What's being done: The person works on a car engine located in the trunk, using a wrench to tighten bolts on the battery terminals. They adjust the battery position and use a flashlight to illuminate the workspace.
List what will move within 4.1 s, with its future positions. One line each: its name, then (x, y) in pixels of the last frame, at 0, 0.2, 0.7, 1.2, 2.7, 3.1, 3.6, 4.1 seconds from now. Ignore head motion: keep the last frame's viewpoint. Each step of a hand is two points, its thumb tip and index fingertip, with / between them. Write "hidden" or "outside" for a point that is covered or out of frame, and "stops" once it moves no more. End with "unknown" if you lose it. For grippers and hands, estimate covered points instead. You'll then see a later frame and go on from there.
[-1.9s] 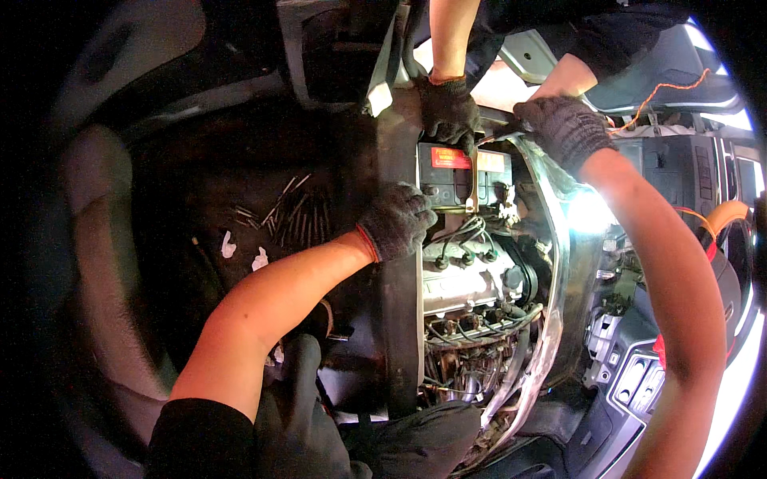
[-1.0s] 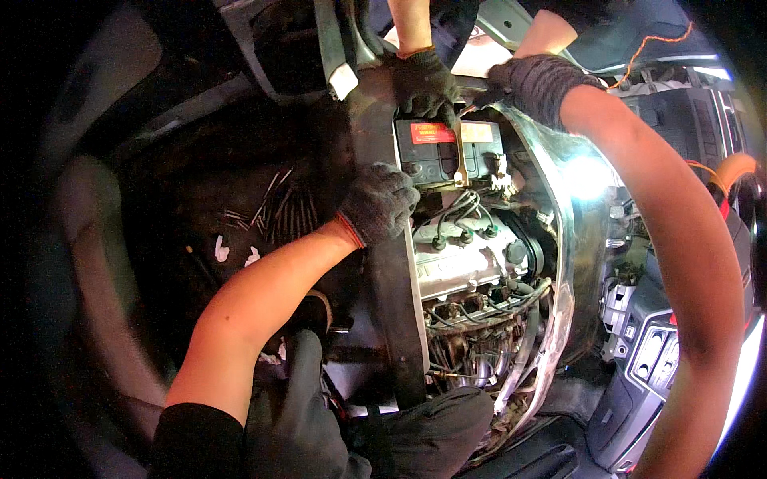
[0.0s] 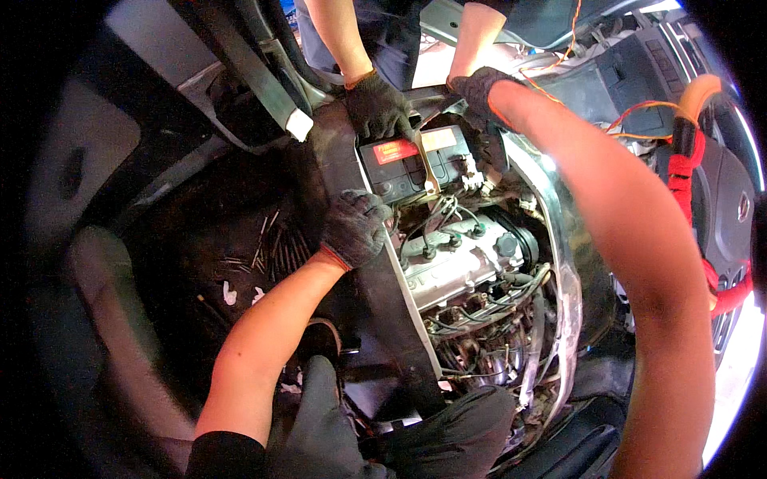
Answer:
red-handled pliers: (441, 108) (424, 113) (423, 112) (432, 109) (455, 168) (464, 168) (450, 163) (469, 168)
right hand: (444, 95)/(455, 98) (418, 102)/(413, 93) (449, 97)/(442, 87) (452, 95)/(450, 87) (487, 175)/(473, 155) (487, 172)/(484, 159) (455, 150)/(467, 144) (494, 171)/(492, 153)

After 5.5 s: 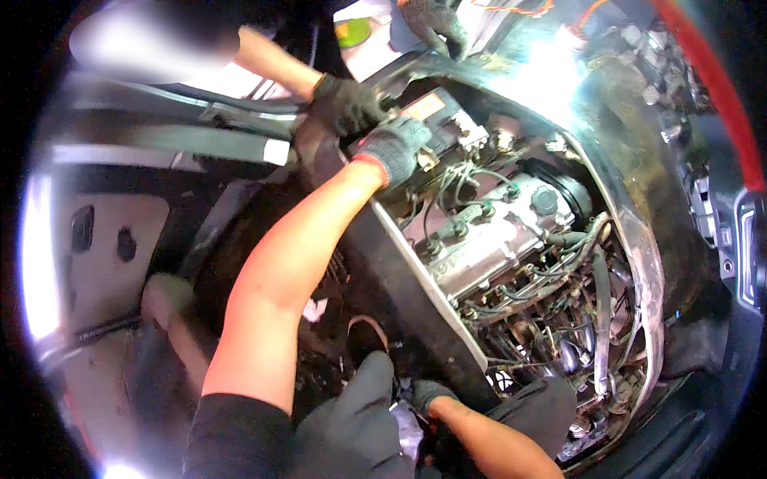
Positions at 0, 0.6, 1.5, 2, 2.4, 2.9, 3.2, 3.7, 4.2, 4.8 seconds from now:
red-handled pliers: (405, 393) (427, 401) (428, 410) stops
long metal socket: hidden hidden hidden (430, 396) (430, 396) (430, 396) (430, 396) (430, 396) (430, 396) (435, 346)
battery cable with terminal clamp: (425, 158) hidden hidden (400, 170) (392, 173) (391, 174) (393, 172) (387, 178) (385, 179) (381, 181)
left hand: (422, 147)/(428, 137) (331, 278)/(337, 263) (281, 423)/(272, 416) (277, 425)/(269, 419) (276, 429)/(268, 424) (271, 431)/(264, 425) (267, 432)/(260, 426) (266, 435)/(259, 429) (264, 451)/(257, 444) (240, 410)/(228, 400)
right hand: (400, 393)/(412, 387) (415, 402)/(429, 394) (420, 184)/(421, 176) (405, 174)/(406, 177) (394, 172)/(405, 180) (389, 173)/(406, 177) (404, 179)/(419, 179) (380, 179)/(405, 189) (418, 296)/(421, 287) (431, 395)/(414, 377)

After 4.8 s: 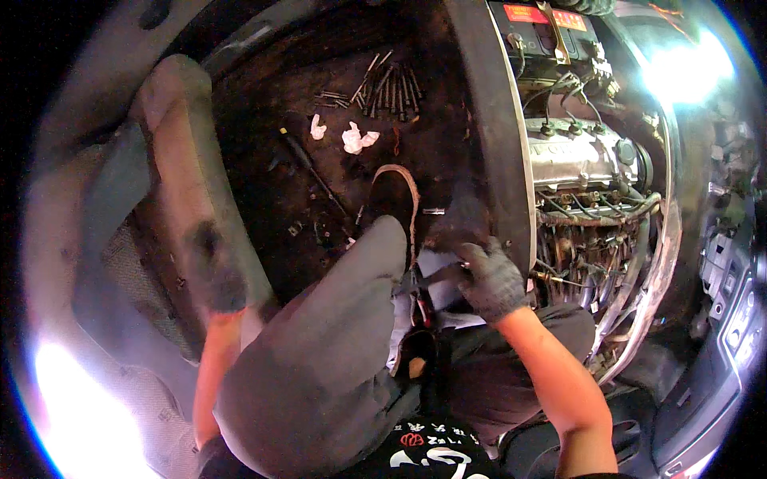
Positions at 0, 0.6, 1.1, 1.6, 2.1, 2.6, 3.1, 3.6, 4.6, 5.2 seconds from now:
ratchet wrench: (446, 274) (593, 152) (562, 66) (550, 57) (513, 224) (476, 237) (548, 174) (546, 146) (578, 56) (573, 55)
chrome deep socket: (434, 211) (434, 211) (434, 211) (434, 211) (434, 211) (470, 190) (528, 157) (542, 125) (556, 55) (547, 49)
long metal socket: (478, 229) (502, 176) (481, 144) (459, 114) (438, 88) hidden hidden hidden hidden hidden
left hand: (223, 241)/(211, 224) (501, 191)/(488, 187) (505, 34)/(496, 27) (519, 40)/(508, 32) (428, 118)/(418, 117) (430, 212)/(429, 210) (519, 166)/(523, 155) (540, 106)/(533, 105) (523, 54)/(542, 35) (537, 61)/(527, 53)
right hand: (469, 277)/(461, 249) (581, 154)/(595, 136) (557, 81)/(564, 78) (544, 76)/(545, 71) (499, 235)/(496, 225) (471, 243)/(486, 218) (542, 196)/(558, 159) (539, 170)/(557, 131) (575, 57)/(582, 48) (575, 72)/(579, 54)

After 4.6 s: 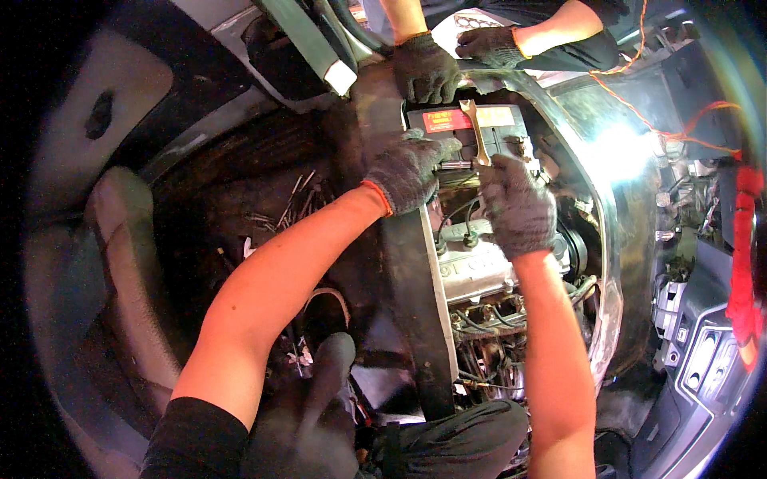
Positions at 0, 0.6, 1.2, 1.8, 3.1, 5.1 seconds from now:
ratchet wrench: (489, 175) (484, 173) (477, 111) (482, 168) (474, 109) (477, 135)
left hand: (435, 171)/(456, 144) (452, 172)/(442, 163) (454, 175)/(458, 160) (449, 179)/(450, 161) (457, 174)/(462, 157) (452, 170)/(451, 162)
right hand: (485, 178)/(496, 162) (484, 195)/(493, 166) (474, 125)/(483, 126) (480, 178)/(481, 159) (470, 118)/(480, 131) (468, 116)/(468, 114)

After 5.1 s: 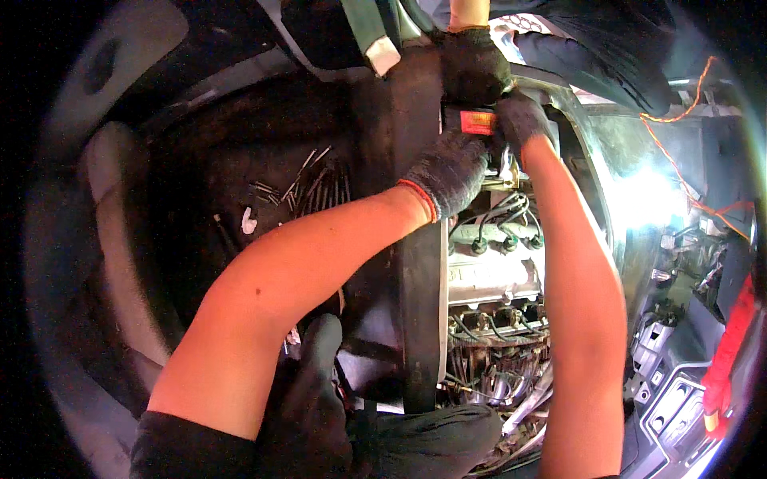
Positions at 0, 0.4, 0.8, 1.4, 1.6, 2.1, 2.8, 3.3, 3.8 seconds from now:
ratchet wrench: (501, 141) (492, 187) (487, 157) (496, 161) (492, 174) (486, 174) (500, 167) (495, 168) (492, 173)
chrome deep socket: (490, 172) (481, 180) (478, 176) (472, 172) stops
left hand: (471, 175)/(471, 166) (470, 179)/(467, 169) (465, 173)/(462, 166) (445, 201)/(459, 191) (438, 207)/(452, 192) (442, 213)/(451, 199) (448, 210)/(455, 195) (457, 212)/(462, 200) (451, 208)/(456, 197)
right hand: (496, 120)/(496, 118) (497, 196)/(501, 188) (490, 162)/(492, 149) (495, 126)/(490, 117) (497, 167)/(496, 153) (488, 174)/(488, 167) (496, 153)/(493, 154) (508, 156)/(501, 157) (503, 166)/(497, 173)

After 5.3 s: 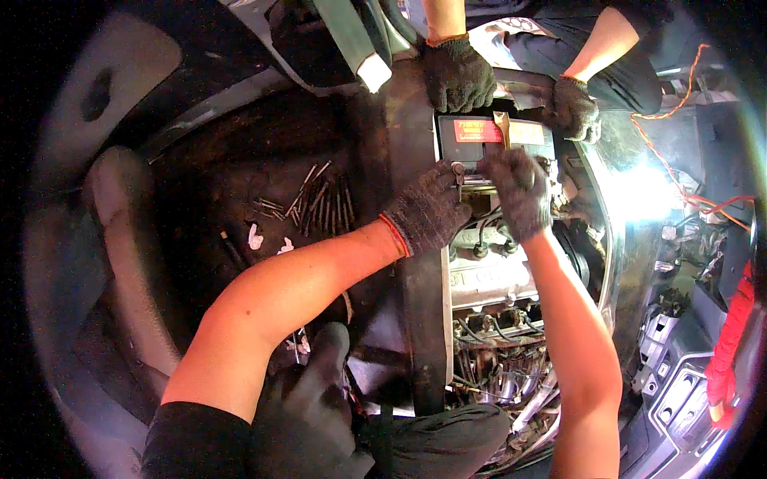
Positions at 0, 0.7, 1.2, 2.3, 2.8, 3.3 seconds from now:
ratchet wrench: (491, 168) (502, 169) (553, 284) (357, 363) stops
chrome deep socket: (476, 180) (480, 181) (530, 269) hidden hidden hidden
left hand: (459, 221)/(463, 207) (461, 213)/(464, 206) (454, 181)/(461, 161) (435, 266)/(460, 252) (428, 229)/(427, 222) (412, 235)/(407, 226)
right hand: (498, 164)/(496, 159) (509, 140)/(508, 148) (560, 286)/(558, 283) (522, 454)/(520, 451) (424, 452)/(421, 450) (403, 454)/(400, 451)

